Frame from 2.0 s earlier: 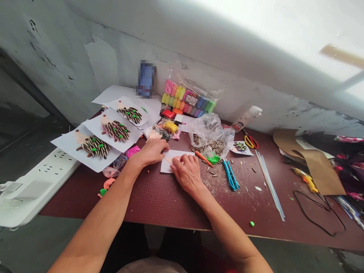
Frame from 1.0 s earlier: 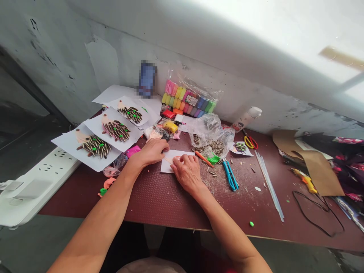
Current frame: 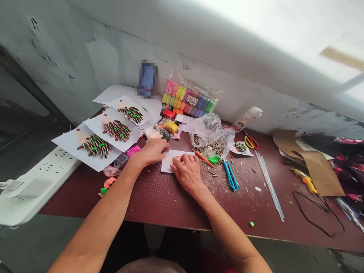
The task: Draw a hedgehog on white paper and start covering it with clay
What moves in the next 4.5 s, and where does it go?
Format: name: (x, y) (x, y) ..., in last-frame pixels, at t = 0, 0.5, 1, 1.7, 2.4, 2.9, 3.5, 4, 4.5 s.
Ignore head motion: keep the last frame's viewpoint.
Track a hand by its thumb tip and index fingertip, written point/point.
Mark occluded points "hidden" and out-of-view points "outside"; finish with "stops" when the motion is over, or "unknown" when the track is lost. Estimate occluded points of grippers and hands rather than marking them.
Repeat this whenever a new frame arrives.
right hand: (171, 165)/(175, 162) (169, 168)/(171, 163) (171, 167)/(174, 163) (170, 168)/(173, 164) (165, 169)/(167, 161) (167, 168)/(172, 163) (170, 168)/(174, 164) stops

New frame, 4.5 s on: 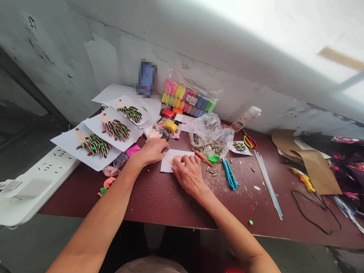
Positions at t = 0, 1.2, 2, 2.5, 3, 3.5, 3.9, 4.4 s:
right hand: (172, 167)/(174, 161) (173, 168)/(176, 163) (171, 167)/(175, 162) (171, 167)/(176, 163) (164, 167)/(166, 159) (166, 167)/(167, 160) (168, 167)/(170, 161) (170, 166)/(174, 162)

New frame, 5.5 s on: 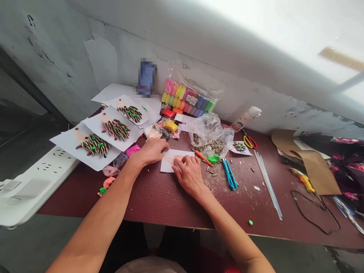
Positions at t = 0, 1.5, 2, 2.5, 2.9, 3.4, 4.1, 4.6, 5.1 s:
right hand: (173, 166)/(174, 161) (167, 170)/(169, 164) (167, 170)/(169, 166) (169, 170)/(171, 168) (170, 167)/(173, 162) (168, 167)/(170, 159) (166, 166)/(167, 157) (163, 166)/(166, 160) (161, 167)/(165, 159)

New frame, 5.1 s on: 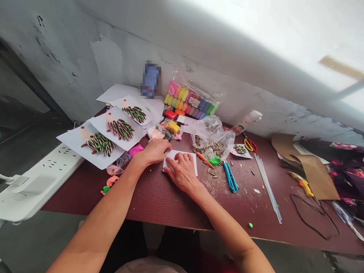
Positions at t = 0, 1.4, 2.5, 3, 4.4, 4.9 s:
lump of pale peach clay: (158, 135) hidden (172, 142) (167, 139) (187, 154) (186, 154)
left hand: (163, 152)/(169, 152) (162, 138)/(164, 134) (172, 143)/(178, 138) (165, 140)/(168, 131) (189, 155)/(186, 155) (190, 155)/(185, 154)
right hand: (163, 167)/(167, 160) (182, 157)/(183, 161) (184, 157)/(184, 159) (184, 157)/(183, 160) (188, 156)/(187, 156) (185, 157)/(183, 155)

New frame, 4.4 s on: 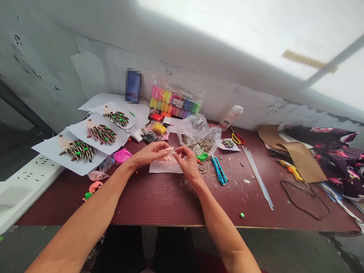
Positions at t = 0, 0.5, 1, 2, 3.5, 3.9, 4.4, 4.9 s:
left hand: (173, 152)/(172, 153) (173, 151)/(171, 151) (172, 150)/(170, 150) (150, 142)/(153, 141) (153, 153)/(159, 153) stops
right hand: (174, 154)/(174, 154) (172, 156)/(169, 154) (171, 155)/(168, 154) (172, 160)/(164, 158) (165, 163)/(164, 165) (170, 162)/(165, 161) stops

